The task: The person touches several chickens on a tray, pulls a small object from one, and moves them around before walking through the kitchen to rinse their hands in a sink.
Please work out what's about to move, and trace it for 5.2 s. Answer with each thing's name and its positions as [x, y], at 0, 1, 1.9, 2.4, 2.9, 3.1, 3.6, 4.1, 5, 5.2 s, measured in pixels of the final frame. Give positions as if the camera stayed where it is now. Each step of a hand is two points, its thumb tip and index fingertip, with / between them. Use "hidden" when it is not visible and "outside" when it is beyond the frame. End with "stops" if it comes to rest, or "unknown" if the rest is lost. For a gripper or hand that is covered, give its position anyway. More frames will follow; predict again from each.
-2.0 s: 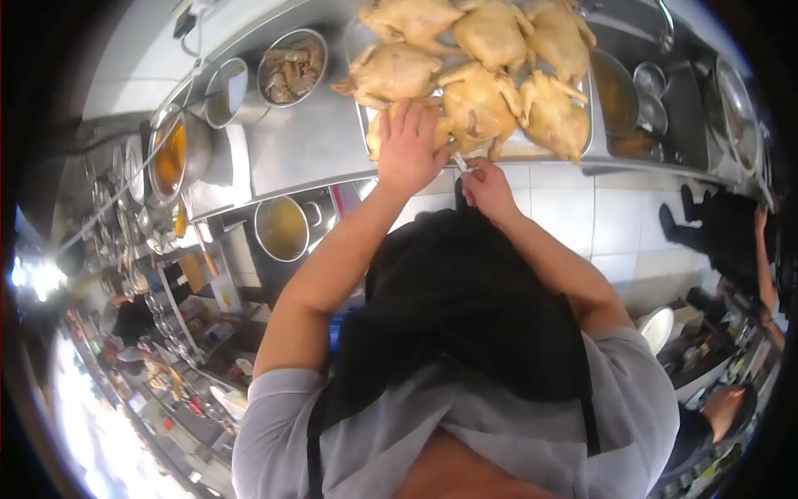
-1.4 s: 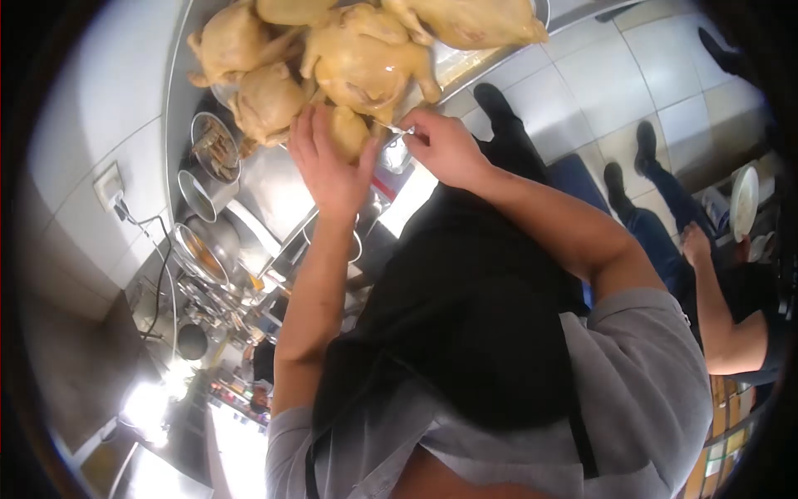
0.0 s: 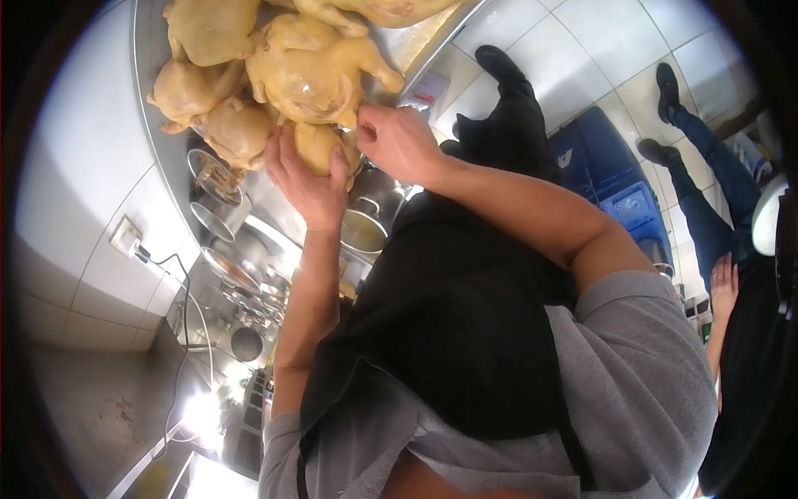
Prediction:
small metal tweezers: [352, 132] hidden hidden hidden hidden hidden hidden [389, 140] [399, 137] [399, 136]
left hand: [339, 147]/[287, 127] [339, 147]/[289, 128] [340, 149]/[290, 129] [343, 149]/[291, 130] [340, 151]/[289, 132] [340, 151]/[289, 132] [338, 146]/[290, 125] [347, 169]/[286, 146] [348, 158]/[295, 135] [348, 156]/[298, 133]
right hand: [361, 131]/[368, 131] [361, 131]/[369, 128] [353, 132]/[366, 121] [353, 130]/[363, 121] [355, 129]/[363, 121] [354, 130]/[363, 123] [356, 133]/[366, 125] [401, 149]/[413, 147] [409, 146]/[423, 146] [407, 149]/[421, 146]

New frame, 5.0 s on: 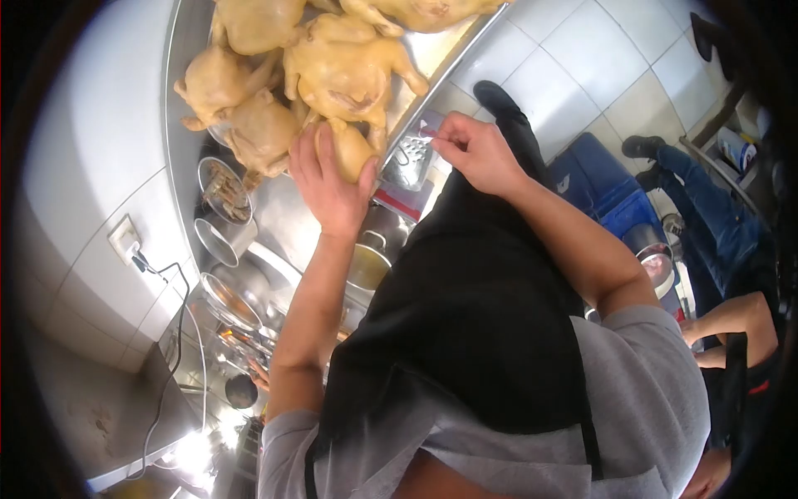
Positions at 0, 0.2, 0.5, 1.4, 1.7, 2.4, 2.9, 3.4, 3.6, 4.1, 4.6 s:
small metal tweezers: [425, 136] [425, 137] [427, 140] [479, 182] [518, 186] [553, 169] [534, 160] [547, 157] [559, 150] [589, 99] [581, 59]
left hand: [374, 157]/[328, 124] [374, 156]/[331, 123] [373, 160]/[332, 124] [272, 149]/[216, 136] [211, 109]/[161, 96] [224, 110]/[175, 77] [376, 116]/[362, 73] [403, 81]/[365, 18] [465, 17]/outside [471, 22]/outside [459, 17]/outside
right hand: [435, 144]/[447, 145] [433, 149]/[445, 147] [439, 147]/[450, 148] [492, 194]/[506, 203] [526, 195]/[540, 205] [563, 182]/[574, 190] [541, 172]/[555, 180] [554, 168]/[567, 175] [568, 163]/[579, 170] [597, 111]/[607, 119] [588, 68]/[602, 77]

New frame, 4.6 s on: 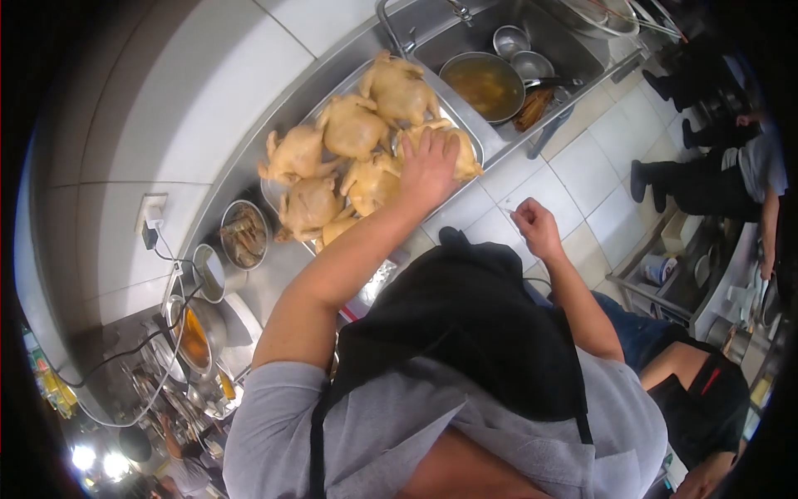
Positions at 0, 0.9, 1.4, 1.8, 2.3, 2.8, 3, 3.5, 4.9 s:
small metal tweezers: [510, 210] [468, 181] [469, 181] [434, 198] [446, 207] [441, 211] [437, 208] [466, 207] hidden
left hand: [455, 181]/[454, 139] [358, 198]/[342, 166] [387, 221]/[363, 184] [334, 149]/[338, 154] [339, 145]/[339, 150] [377, 154]/[347, 129] [373, 141]/[363, 110] [392, 123]/[405, 84] unknown
right hand: [513, 214]/[520, 219] [466, 187]/[465, 191] [467, 186]/[466, 190] [434, 204]/[433, 208] [449, 214]/[445, 217] [443, 215]/[442, 219] [440, 212]/[439, 215] [471, 215]/[469, 218] unknown

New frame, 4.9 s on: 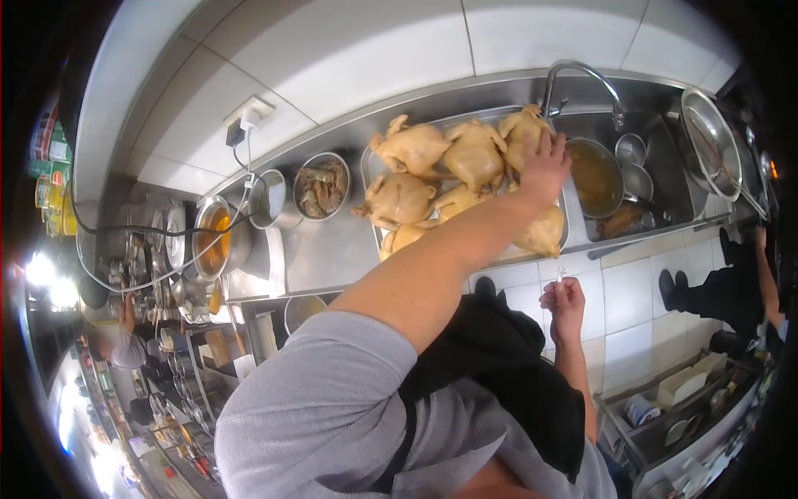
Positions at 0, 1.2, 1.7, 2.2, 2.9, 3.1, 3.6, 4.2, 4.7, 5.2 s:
small metal tweezers: hidden [547, 270] [527, 250] [446, 178] [443, 176] [442, 175] [484, 209] [494, 229] [490, 235] [483, 234]

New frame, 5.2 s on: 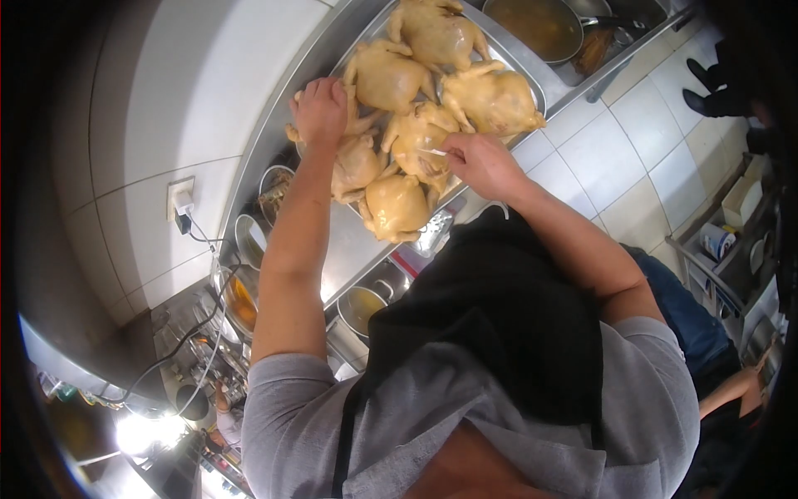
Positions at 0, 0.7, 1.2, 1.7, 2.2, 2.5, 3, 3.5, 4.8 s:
small metal tweezers: [436, 152] [434, 158] [432, 159] [428, 160] [434, 163] [447, 160] [489, 155] [491, 163] hidden
right hand: [453, 159]/[451, 157] [451, 164]/[447, 161] [448, 167]/[445, 163] [443, 167]/[442, 164] [450, 170]/[449, 167] [463, 167]/[461, 163] [500, 162]/[497, 154] [503, 168]/[500, 161] unknown

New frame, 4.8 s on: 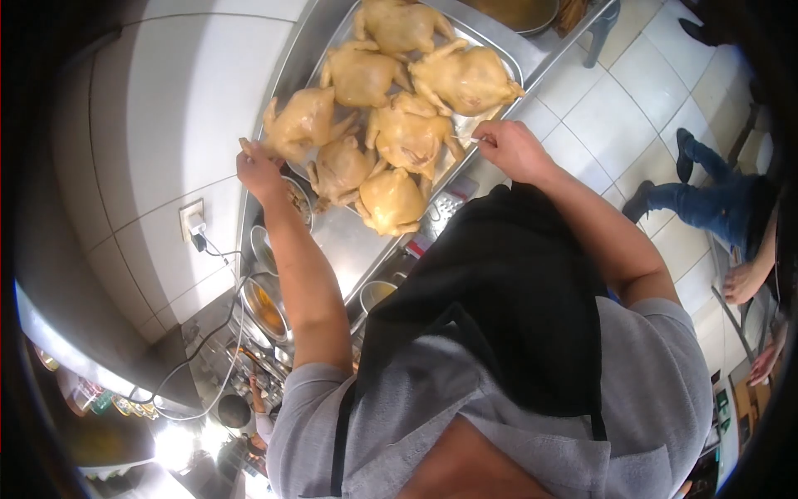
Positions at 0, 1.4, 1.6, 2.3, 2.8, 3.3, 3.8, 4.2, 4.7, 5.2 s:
small metal tweezers: hidden hidden [463, 143] [318, 104] [301, 118] [303, 130] [280, 128] [270, 119] [281, 119] hidden
small pale whole chicken: [303, 121] [297, 120] [296, 120] [286, 127] [266, 136] [270, 135] [239, 165] [234, 170] [247, 166] [257, 161]
left hand: [255, 143]/[258, 145] [251, 133]/[249, 138] [250, 131]/[247, 137] [250, 129]/[243, 136] [235, 122]/[227, 127] [244, 130]/[235, 131] [211, 142]/[200, 145] [194, 160]/[183, 158] [210, 154]/[199, 146] [217, 166]/[204, 153]

